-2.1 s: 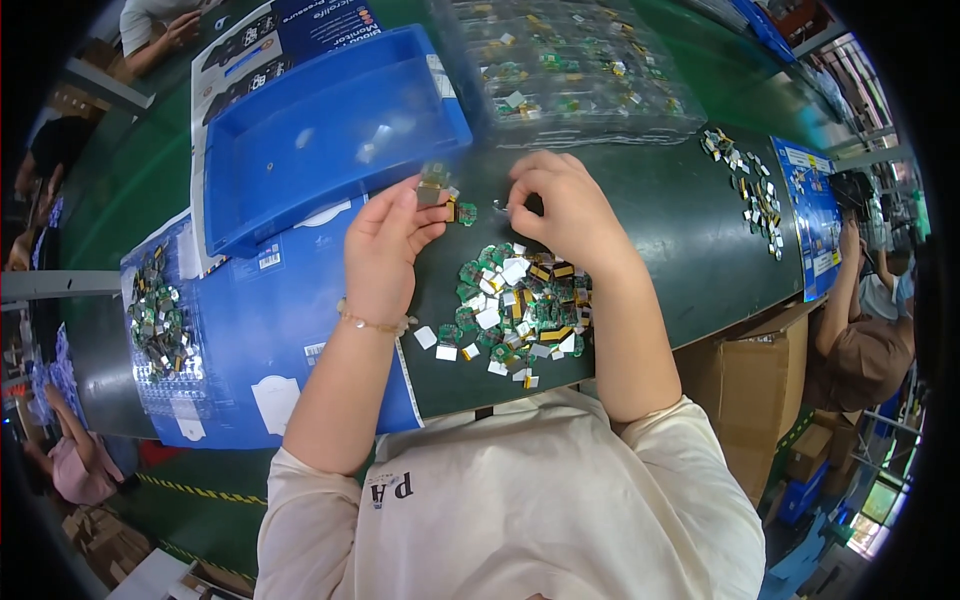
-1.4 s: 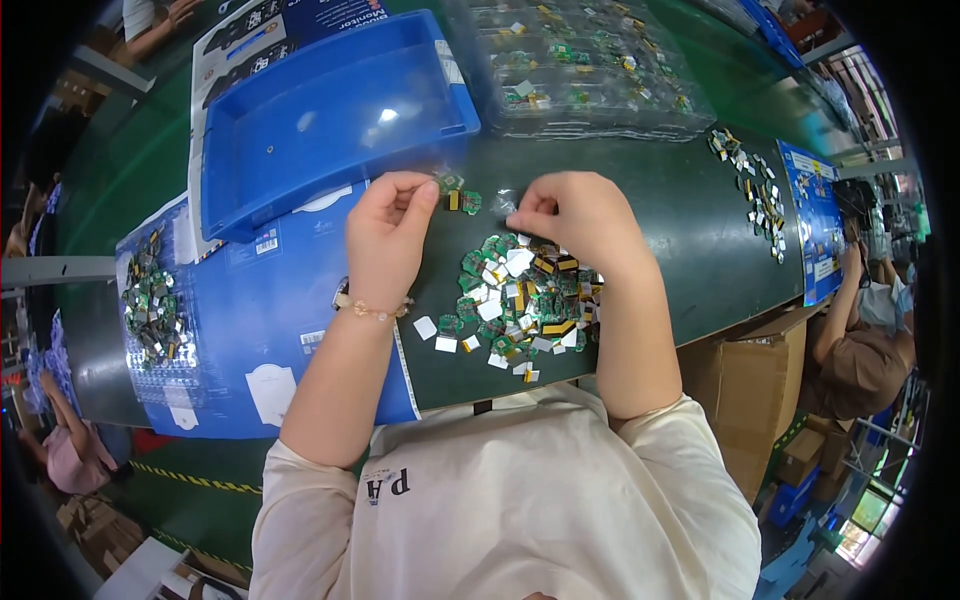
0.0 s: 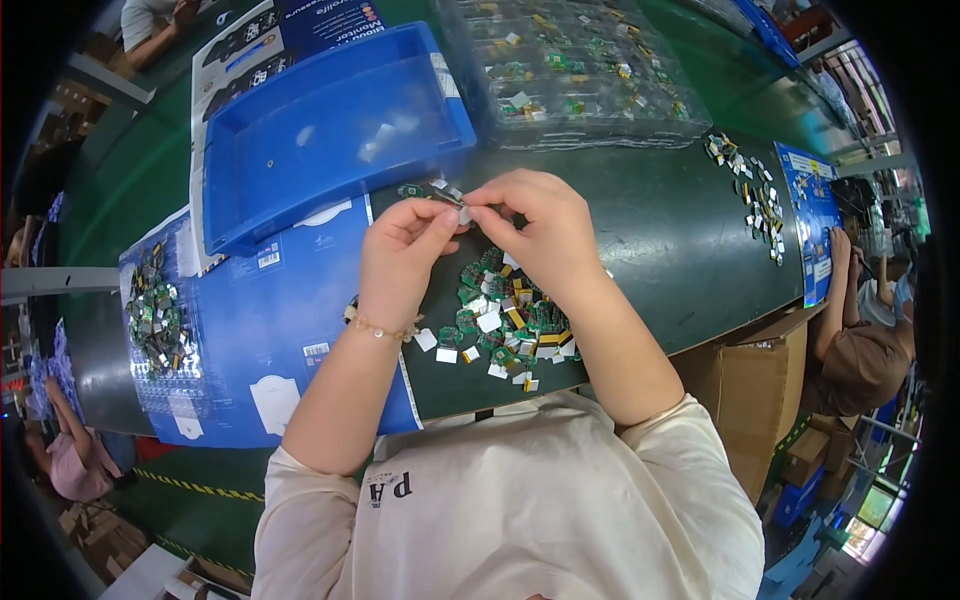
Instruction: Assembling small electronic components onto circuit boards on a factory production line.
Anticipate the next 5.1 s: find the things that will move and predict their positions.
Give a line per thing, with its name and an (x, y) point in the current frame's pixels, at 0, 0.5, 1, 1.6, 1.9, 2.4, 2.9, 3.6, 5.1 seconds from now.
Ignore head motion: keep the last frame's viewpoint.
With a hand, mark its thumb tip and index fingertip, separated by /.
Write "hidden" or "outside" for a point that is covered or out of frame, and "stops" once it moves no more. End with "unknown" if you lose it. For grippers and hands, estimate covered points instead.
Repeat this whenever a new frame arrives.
green circuit board with small display: (456, 206) (459, 204) (439, 188) (471, 210) (475, 216) (491, 229) (481, 224) (475, 223) (473, 221)
left hand: (452, 217)/(455, 209) (459, 227)/(455, 202) (439, 205)/(434, 181) (446, 213)/(459, 194) (448, 217)/(462, 202) (460, 229)/(481, 219) (449, 223)/(475, 213) stops
right hand: (480, 209)/(475, 195) (477, 213)/(482, 204) (473, 174)/(481, 166) (491, 195)/(470, 177) (488, 216)/(492, 209) (495, 229)/(510, 223) (490, 227)/(502, 219) (483, 224)/(502, 216) (483, 222)/(504, 216)

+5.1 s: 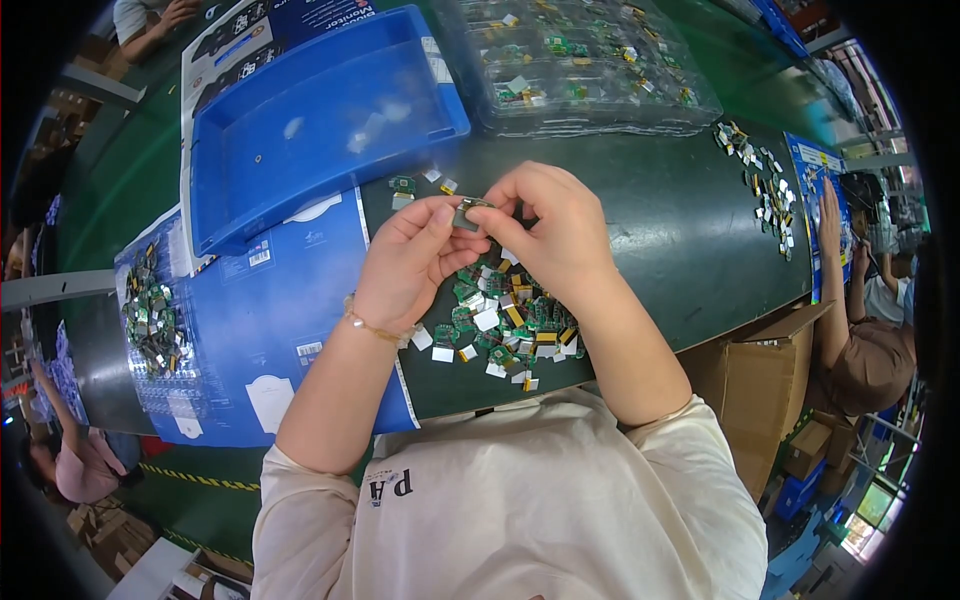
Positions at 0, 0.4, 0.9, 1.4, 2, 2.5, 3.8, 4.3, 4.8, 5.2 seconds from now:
green circuit board with small display: (470, 213) (472, 208) (470, 210) (459, 194) (458, 196) (444, 192) (462, 199) (473, 204) (451, 190) (452, 188)
left hand: (440, 209)/(466, 205) (457, 224)/(466, 213) (450, 219)/(465, 217) (438, 213)/(457, 199) (443, 218)/(447, 201) (431, 216)/(439, 191) (455, 225)/(458, 195) (462, 231)/(467, 206) (437, 209)/(459, 188) (433, 210)/(456, 191)
right hand: (479, 215)/(502, 208) (479, 219)/(499, 206) (474, 222)/(477, 198) (487, 208)/(498, 198) (488, 214)/(495, 207) (480, 224)/(469, 197) (486, 210)/(495, 201) (492, 210)/(499, 202) (479, 216)/(481, 204) (481, 207)/(487, 194)

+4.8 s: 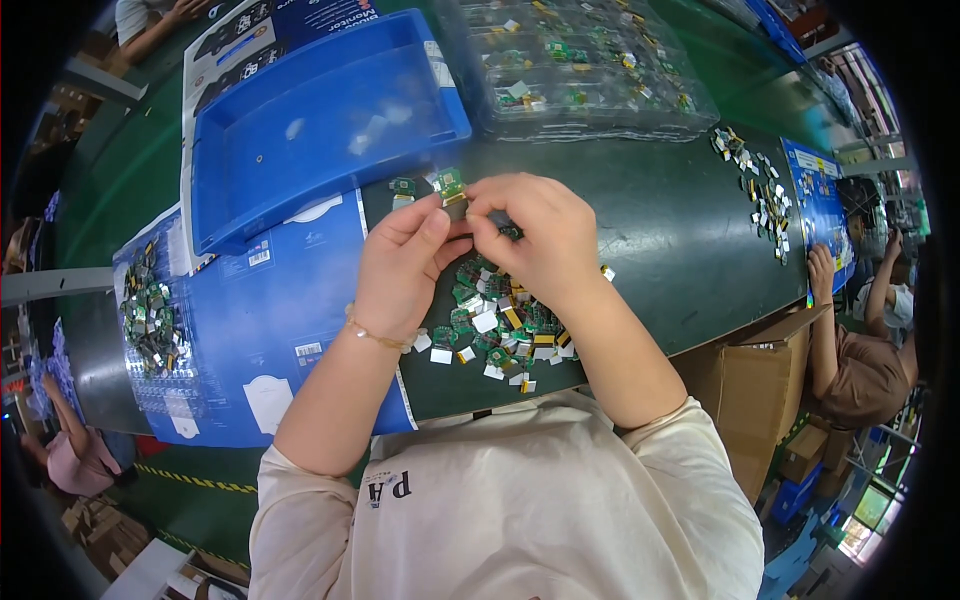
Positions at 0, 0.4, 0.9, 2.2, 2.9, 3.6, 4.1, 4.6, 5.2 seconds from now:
green circuit board with small display: (451, 193) (453, 191) (459, 197) (441, 194) (435, 203) (440, 203) (460, 211) (468, 213) (457, 205)
left hand: (437, 212)/(459, 191) (433, 212)/(456, 194) (448, 215)/(460, 202) (427, 213)/(452, 196) (435, 230)/(447, 201) (438, 233)/(450, 200) (461, 239)/(463, 206) (464, 247)/(467, 212) (455, 231)/(462, 202)
right hand: (478, 219)/(481, 207) (480, 210)/(486, 197) (484, 205)/(492, 196) (478, 217)/(468, 202) (478, 228)/(469, 213) (480, 225)/(478, 214) (483, 216)/(490, 208) (493, 218)/(499, 208) (485, 236)/(492, 229)

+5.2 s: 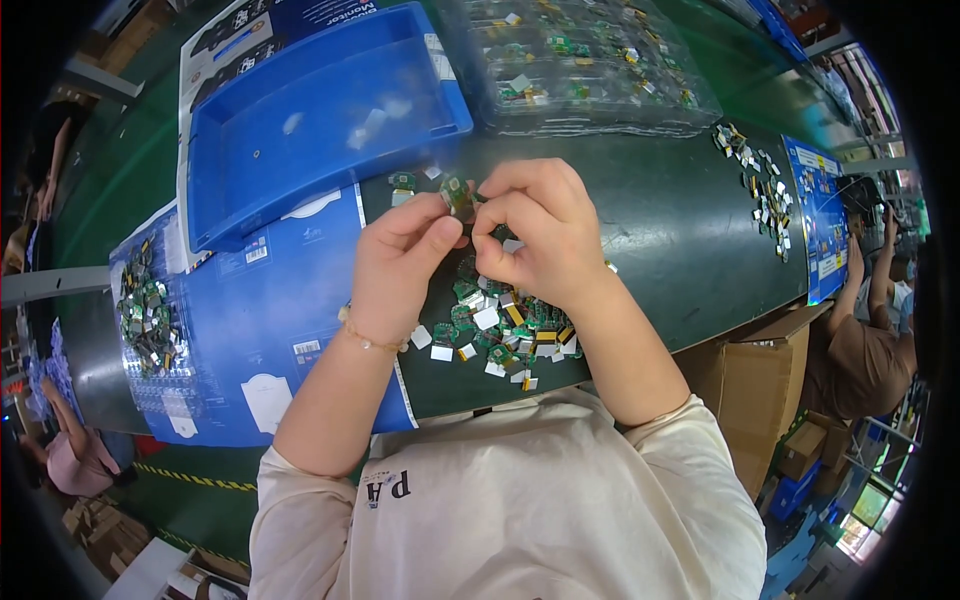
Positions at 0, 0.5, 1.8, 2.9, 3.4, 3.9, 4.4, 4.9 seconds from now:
green circuit board with small display: (458, 199) (456, 196) hidden (401, 180) stops
green circuit board with small display: hidden hidden (515, 246) (454, 203) (446, 196) (420, 183) (446, 187) (465, 212)
left hand: (456, 226)/(463, 196) (444, 214)/(455, 187) (375, 189)/(413, 194) (446, 213)/(459, 210) (437, 202)/(444, 180) (409, 186)/(424, 169) (428, 187)/(443, 173) (435, 204)/(474, 208)
right hand: (486, 231)/(494, 224) (481, 218)/(490, 206) (523, 262)/(513, 237) (476, 229)/(487, 220) (469, 235)/(466, 218) (474, 220)/(440, 189) (435, 137)/(418, 77) (491, 203)/(463, 190)

